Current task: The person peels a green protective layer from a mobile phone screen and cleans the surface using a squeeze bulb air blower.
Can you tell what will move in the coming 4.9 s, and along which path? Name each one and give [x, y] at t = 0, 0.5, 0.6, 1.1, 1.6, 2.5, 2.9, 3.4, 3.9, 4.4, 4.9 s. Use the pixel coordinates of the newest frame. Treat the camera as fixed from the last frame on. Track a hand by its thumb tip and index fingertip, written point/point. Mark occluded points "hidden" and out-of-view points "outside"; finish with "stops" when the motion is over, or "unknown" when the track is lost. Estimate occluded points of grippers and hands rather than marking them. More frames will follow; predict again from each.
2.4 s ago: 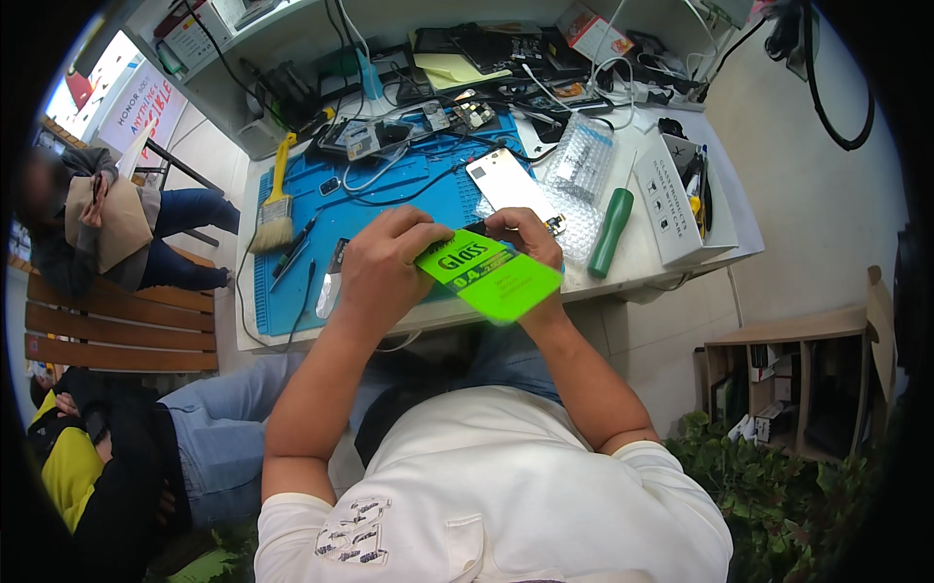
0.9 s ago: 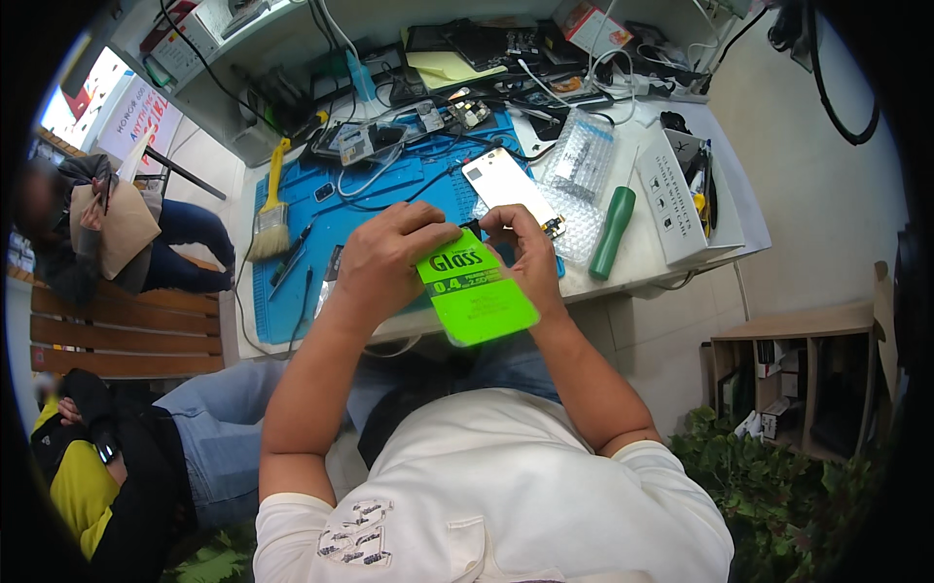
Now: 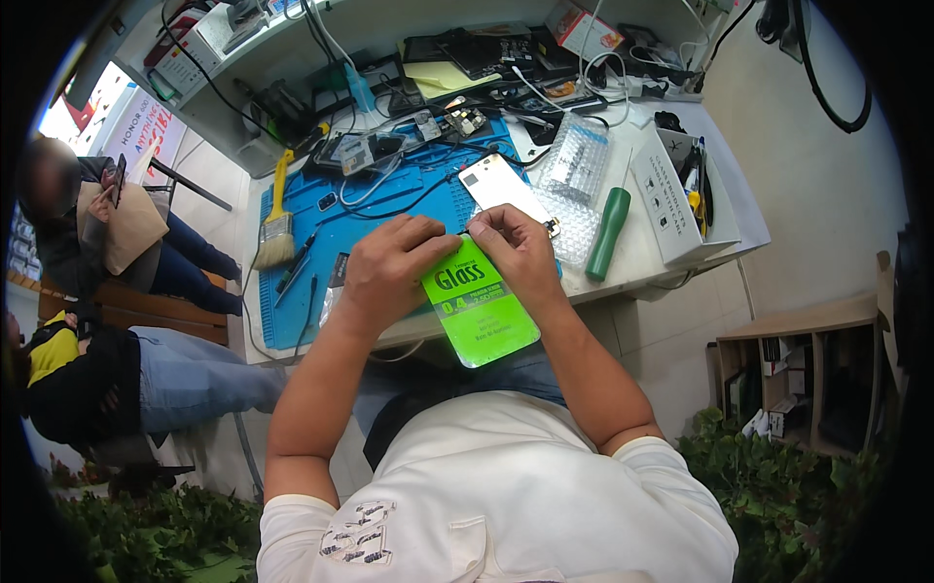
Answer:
green plastic sheet labeled Glass: [476, 300] [482, 301] [486, 300] [493, 257] [492, 287] [488, 268] [483, 236] [464, 218] [465, 187] [460, 228] [480, 198]
left hand: [445, 268]/[454, 239] [445, 266]/[456, 240] [446, 266]/[457, 240] [444, 255]/[458, 234] [447, 262]/[457, 240] [438, 262]/[449, 240] [446, 246]/[448, 233] [448, 241]/[443, 229] [444, 243]/[437, 225] [451, 243]/[446, 229] [459, 240]/[449, 230]
right hand: [473, 229]/[472, 234] [471, 220]/[470, 227] [473, 220]/[470, 229] [480, 207]/[473, 228] [472, 212]/[469, 232] [464, 219]/[466, 230] [465, 215]/[463, 225] [464, 214]/[465, 226] [468, 223]/[470, 233] [468, 221]/[464, 229] [481, 221]/[473, 230]

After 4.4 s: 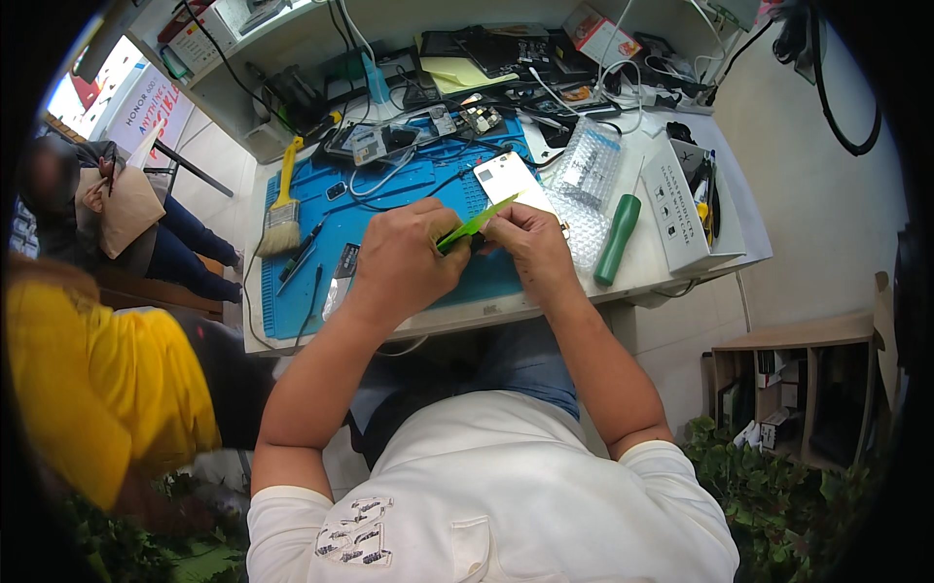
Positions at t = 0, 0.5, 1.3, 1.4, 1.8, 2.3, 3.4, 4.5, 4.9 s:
green plastic sheet labeled Glass: [473, 224] [495, 196] [518, 175] [520, 177] [524, 184] [396, 96] [345, 213] [355, 215] [354, 212]
black mobile phone: [476, 243] [477, 243] [416, 263] [415, 262] [411, 264] [431, 225] [429, 246] stops
left hand: [462, 240]/[459, 225] [471, 237]/[461, 226] [457, 236]/[445, 204] [457, 239]/[453, 205] [455, 241]/[464, 206] [430, 180]/[419, 158] [387, 237]/[377, 221] [381, 237]/[378, 232] [383, 235]/[383, 234]
right hand: [480, 218]/[475, 226] [493, 219]/[484, 228] [464, 239]/[478, 204] [463, 238]/[478, 203] [461, 242]/[475, 212] [429, 226]/[472, 179] [445, 285]/[437, 211] stops

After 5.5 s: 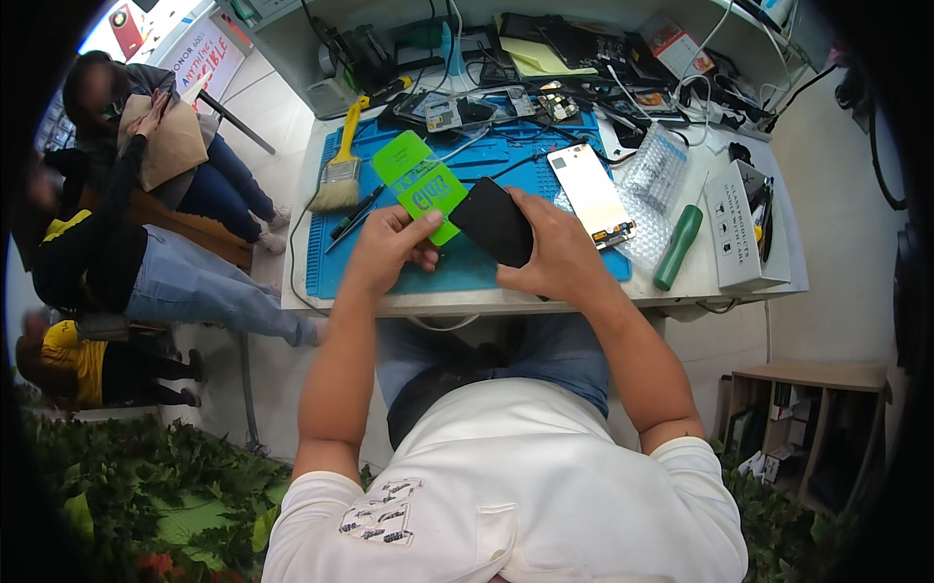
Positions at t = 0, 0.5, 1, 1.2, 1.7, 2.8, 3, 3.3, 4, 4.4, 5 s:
left hand: [439, 211]/[439, 222] [454, 227]/[444, 235] [461, 227]/[448, 228] [456, 235]/[441, 225] [467, 229]/[453, 231] [476, 242]/[460, 245] [477, 239]/[464, 248] [478, 244]/[468, 256] [488, 247]/[474, 257] [474, 233]/[467, 249] [466, 225]/[464, 240]

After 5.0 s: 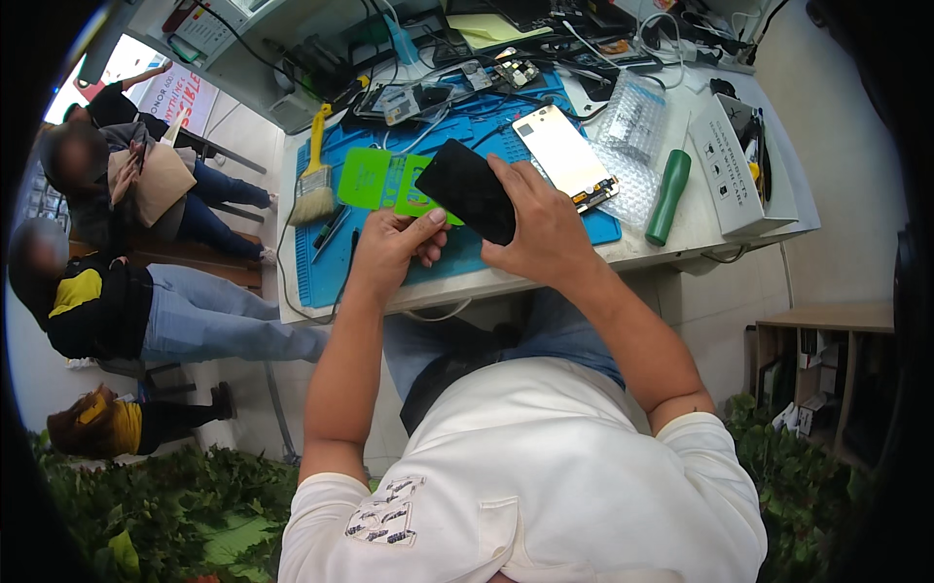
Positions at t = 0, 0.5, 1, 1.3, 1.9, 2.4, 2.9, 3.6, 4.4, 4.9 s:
green plastic sheet labeled Glass: [394, 184] [403, 182] [405, 191] [400, 192] [409, 202] [417, 207] [416, 205] [446, 169] [428, 195] [426, 232]
black mobile phone: [468, 189] [469, 182] [469, 183] [467, 183] [466, 184] [473, 176] [474, 178] [506, 164] [492, 180] [475, 204]
light blue squeeze bottle with nozzle: [401, 44] [401, 44] [401, 44] [401, 44] [401, 44] [401, 44] [401, 44] [401, 44] [323, 98] [347, 220]
left hand: [439, 211]/[442, 226] [423, 200]/[432, 213] [423, 198]/[422, 204] [432, 198]/[428, 204] [451, 202]/[445, 217] [465, 202]/[459, 217] [350, 179]/[414, 183] [383, 41]/[368, 34] [343, 122]/[317, 96] [336, 239]/[350, 192]
right hand: [489, 238]/[494, 156] [486, 232]/[496, 151] [485, 229]/[499, 150] [484, 232]/[493, 153] [486, 231]/[496, 152] [485, 227]/[504, 147] [493, 231]/[501, 140] [506, 221]/[534, 138] [501, 232]/[515, 148] [502, 248]/[494, 166]

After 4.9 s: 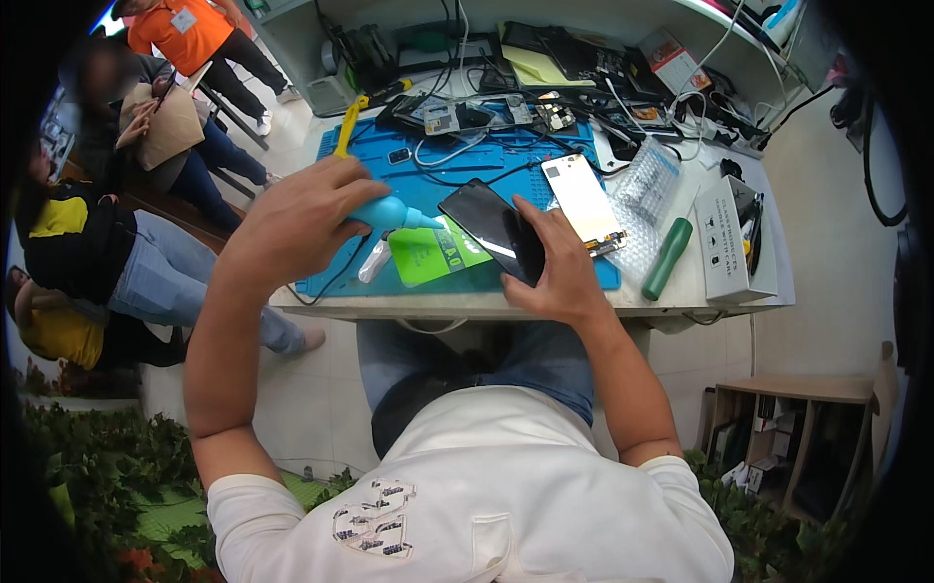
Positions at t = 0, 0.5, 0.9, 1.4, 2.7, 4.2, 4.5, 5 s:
green plastic sheet labeled Glass: [442, 246] [443, 246] [443, 244] [443, 247] [429, 250] [438, 266] [446, 266] [461, 268]
black mobile phone: [495, 230] [495, 231] [495, 230] [496, 231] [478, 221] [475, 229] [477, 222] [485, 212]
light blue squeeze bottle with nozzle: [387, 216] [393, 210] [389, 205] [378, 80] [428, 64] stops
left hand: [357, 231]/[385, 189] [370, 223]/[394, 190] [363, 222]/[386, 188] [388, 96]/[378, 73] [434, 235]/[434, 242] [454, 249]/[446, 257] [461, 254]/[453, 255] [481, 248]/[472, 257]
right hand: [511, 277]/[521, 199] [511, 277]/[522, 200] [510, 276]/[521, 200] [511, 278]/[522, 202] [494, 268]/[506, 184] [493, 285]/[497, 193] [496, 277]/[502, 190] [496, 271]/[511, 181]

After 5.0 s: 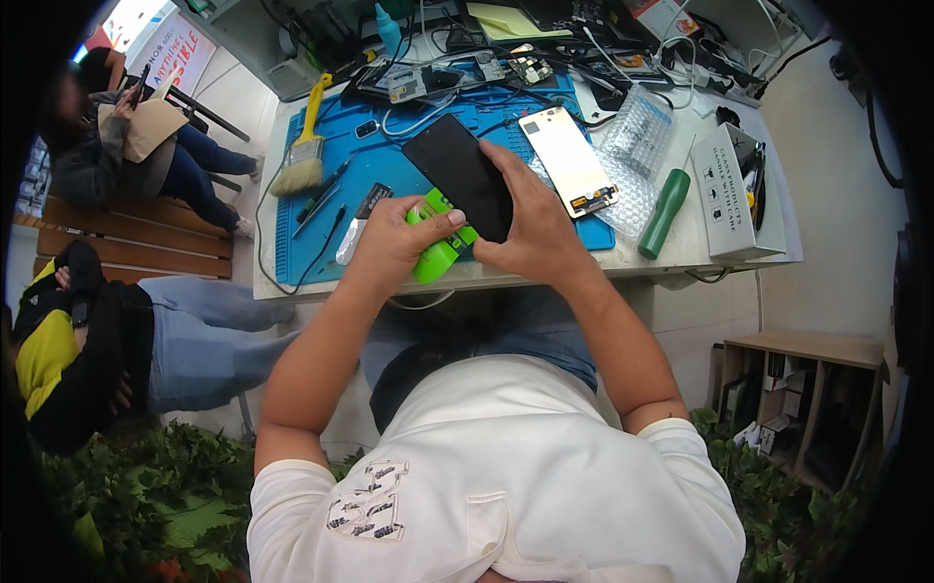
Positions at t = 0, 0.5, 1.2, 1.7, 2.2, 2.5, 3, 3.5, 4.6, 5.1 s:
green plastic sheet labeled Glass: [441, 238] [425, 239] [433, 231] [401, 236] [389, 250] [393, 243] [397, 246] [399, 250] [395, 236] [396, 231]
black mobile phone: [460, 176] [454, 188] [462, 179] [458, 208] [459, 232] stops
left hand: [459, 215]/[453, 225] [446, 218]/[441, 225] [453, 210]/[449, 217] [411, 222]/[403, 230] [408, 232]/[382, 244] [407, 218]/[397, 232] [401, 218]/[401, 228] [412, 219]/[405, 229] [414, 202]/[405, 216] [418, 200]/[409, 212]
right hand: [479, 238]/[485, 141] [479, 252]/[473, 150] [475, 251]/[486, 141] [500, 268]/[470, 169] [508, 284]/[453, 190] [483, 267]/[463, 188] [482, 269]/[467, 193] [484, 276]/[468, 198] stops

